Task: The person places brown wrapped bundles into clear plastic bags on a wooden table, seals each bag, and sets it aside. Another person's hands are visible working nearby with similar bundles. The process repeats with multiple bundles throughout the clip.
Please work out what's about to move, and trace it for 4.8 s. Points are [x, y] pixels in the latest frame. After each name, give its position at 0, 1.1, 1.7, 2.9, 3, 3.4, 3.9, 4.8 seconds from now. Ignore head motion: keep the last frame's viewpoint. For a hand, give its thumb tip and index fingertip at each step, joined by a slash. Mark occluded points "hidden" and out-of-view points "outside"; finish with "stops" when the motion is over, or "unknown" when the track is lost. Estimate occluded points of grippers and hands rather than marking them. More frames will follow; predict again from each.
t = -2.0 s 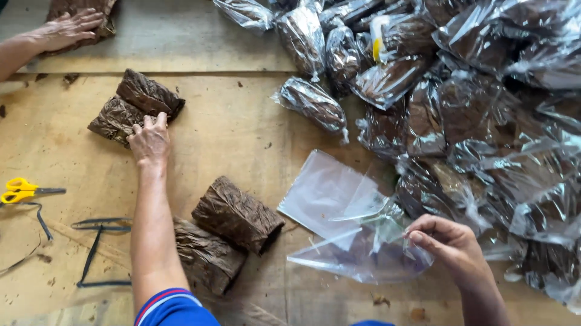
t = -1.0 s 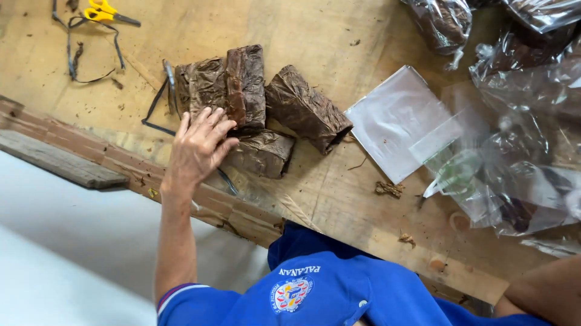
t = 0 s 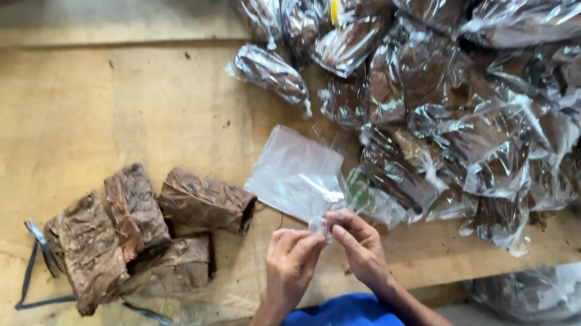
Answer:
clear plastic bag: [320, 201] [322, 214] [305, 216] [299, 232] [298, 234] [297, 235] [298, 229] [309, 231]
left hand: [321, 240]/[322, 237] [326, 250]/[322, 246] [318, 253]/[314, 249] [310, 251]/[306, 251] [310, 251]/[306, 253] [310, 254]/[305, 258] [311, 249]/[305, 249] [325, 264]/[319, 260]
right hand: [337, 229]/[329, 218] [341, 255]/[336, 252] [323, 252]/[321, 245] [316, 262]/[318, 259] [317, 262]/[318, 258] [318, 265]/[319, 259] [323, 273]/[319, 252] [330, 270]/[335, 265]

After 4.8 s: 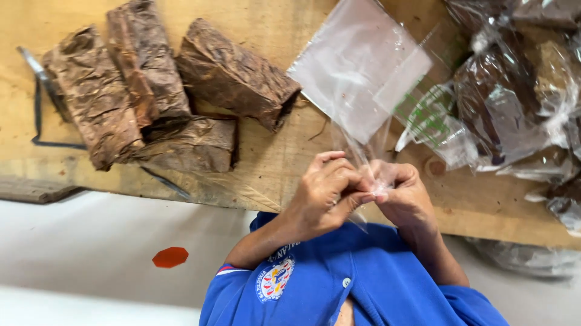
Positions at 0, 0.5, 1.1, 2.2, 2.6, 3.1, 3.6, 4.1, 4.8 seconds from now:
brown folded leaf bundle: [238, 74] [238, 74] [238, 74] [238, 74] [237, 92] outside [292, 120] [319, 114] [323, 128]
clear plastic bag: [363, 149] [370, 149] [393, 181] [403, 122] [470, 123] [430, 71] [389, 18] [374, 32] [362, 57]
left hand: [374, 194]/[368, 188] [315, 166]/[323, 171] [369, 178]/[363, 185] [263, 62]/[272, 4] [227, 84]/[241, 61] outside [295, 147]/[294, 89] [333, 114]/[328, 91] [340, 127]/[339, 84]
right hand: [373, 200]/[380, 195] [412, 170]/[410, 171] [436, 181]/[433, 178] [455, 119]/[482, 139] [557, 115]/[565, 163] unknown

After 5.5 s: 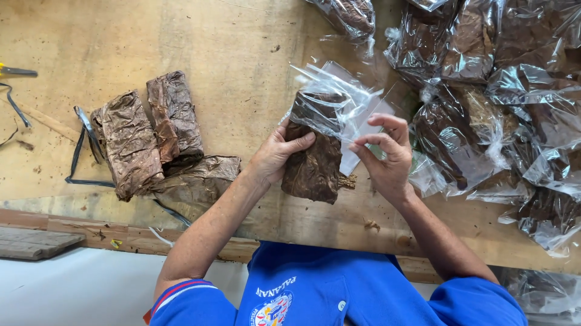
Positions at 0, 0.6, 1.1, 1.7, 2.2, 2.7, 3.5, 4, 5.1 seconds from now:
brown folded leaf bundle: [315, 147] [343, 179] [353, 180] [349, 192] [321, 171] [330, 175] [333, 168] [339, 169] [326, 168]
clear plastic bag: [338, 104] [362, 123] [368, 134] [359, 143] [343, 122] [335, 123] [329, 123] [333, 132] [336, 123]
left hand: [320, 140]/[315, 115] [329, 144]/[316, 127] [319, 143]/[316, 137] [315, 175]/[319, 170] [317, 196]/[316, 173] [315, 202]/[316, 151] [318, 203]/[327, 151] [319, 202]/[333, 157] [320, 192]/[318, 158]
right hand: [351, 147]/[358, 143] [356, 174]/[369, 162] [368, 174]/[379, 170] [367, 182]/[384, 184] [359, 187]/[362, 187] [339, 166]/[345, 151] [347, 158]/[348, 146] [353, 164]/[353, 163] [365, 157]/[364, 151]

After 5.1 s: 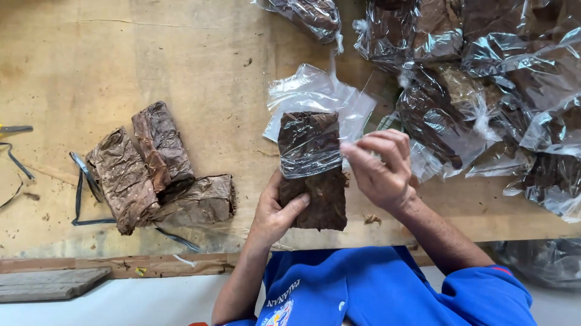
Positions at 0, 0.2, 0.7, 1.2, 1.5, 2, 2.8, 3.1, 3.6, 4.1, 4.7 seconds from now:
brown folded leaf bundle: [312, 171] [313, 173] [313, 162] [320, 175] [327, 164] [314, 159] [327, 165] [301, 170] [317, 157] [324, 161] [330, 170]
clear plastic bag: [310, 127] [312, 125] [316, 124] [330, 137] [325, 138] [318, 131] [331, 145] [308, 137] [312, 122] [321, 128] [336, 131]
left hand: [309, 197]/[301, 163] [307, 195]/[299, 162] [310, 184]/[287, 156] [289, 173]/[286, 173] [294, 183]/[290, 190] [306, 229]/[303, 181] [315, 209]/[312, 179] [278, 193]/[266, 169] [331, 207]/[316, 179] [323, 182]/[309, 146] [314, 173]/[312, 156]
right hand: [344, 155]/[341, 150] [354, 147]/[356, 137] [340, 184]/[351, 182] [336, 194]/[361, 191] [349, 179]/[370, 183] [333, 181]/[354, 189] [311, 192]/[307, 184] [310, 205]/[305, 198] [351, 169]/[359, 150] [333, 179]/[329, 176] [317, 203]/[342, 183]

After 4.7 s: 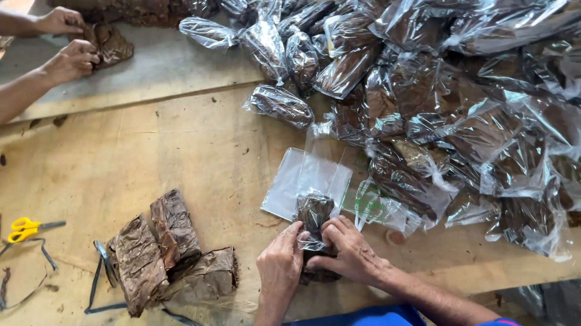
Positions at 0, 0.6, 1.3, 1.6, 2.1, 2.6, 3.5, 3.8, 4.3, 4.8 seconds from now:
brown folded leaf bundle: [317, 234] [314, 237] [324, 211] [311, 201] [273, 213] [264, 216] [236, 239] [219, 267] [266, 207] [280, 196]
clear plastic bag: [318, 199] [311, 214] [321, 198] [309, 188] [279, 203] [263, 202] [247, 215] [223, 241] [246, 189] [280, 190]
left hand: [304, 238]/[301, 222] [302, 255]/[301, 248] [275, 207]/[274, 200] [266, 204]/[268, 198] [234, 197]/[234, 189] [212, 192]/[213, 188] [166, 201]/[171, 196] [188, 186]/[186, 180] [234, 233]/[236, 179] [264, 191]/[258, 177]
right hand: [308, 265]/[328, 244] [321, 246]/[329, 232] [342, 173]/[355, 173] [341, 170]/[348, 171] [311, 162]/[323, 160] [304, 172]/[324, 163] [385, 261]/[336, 150] [283, 221]/[270, 156] [247, 184]/[262, 174] [300, 184]/[289, 158]

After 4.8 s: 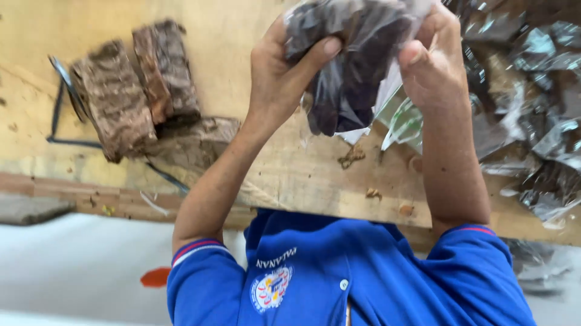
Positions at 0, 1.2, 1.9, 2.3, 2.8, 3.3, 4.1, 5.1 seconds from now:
brown folded leaf bundle: [350, 65] [351, 86] [365, 169] [351, 176] [332, 186] [364, 154] [336, 126] [437, 95]
clear plastic bag: [354, 54] [366, 61] [392, 137] [423, 135] [364, 169] [371, 142] [343, 104] [381, 132]
left hand: [332, 47]/[325, 22] [360, 115]/[325, 27] [394, 119]/[372, 123] [413, 127]/[429, 111] [434, 112]/[439, 99] [354, 48]/[351, 28] [358, 103]/[350, 88] [402, 122]/[413, 99]
right hand: [405, 50]/[380, 7] [381, 41]/[364, 36] [411, 167]/[393, 53] [377, 162]/[353, 87] [339, 166]/[336, 143] [347, 137]/[348, 141] [365, 56]/[352, 38] [464, 201]/outside

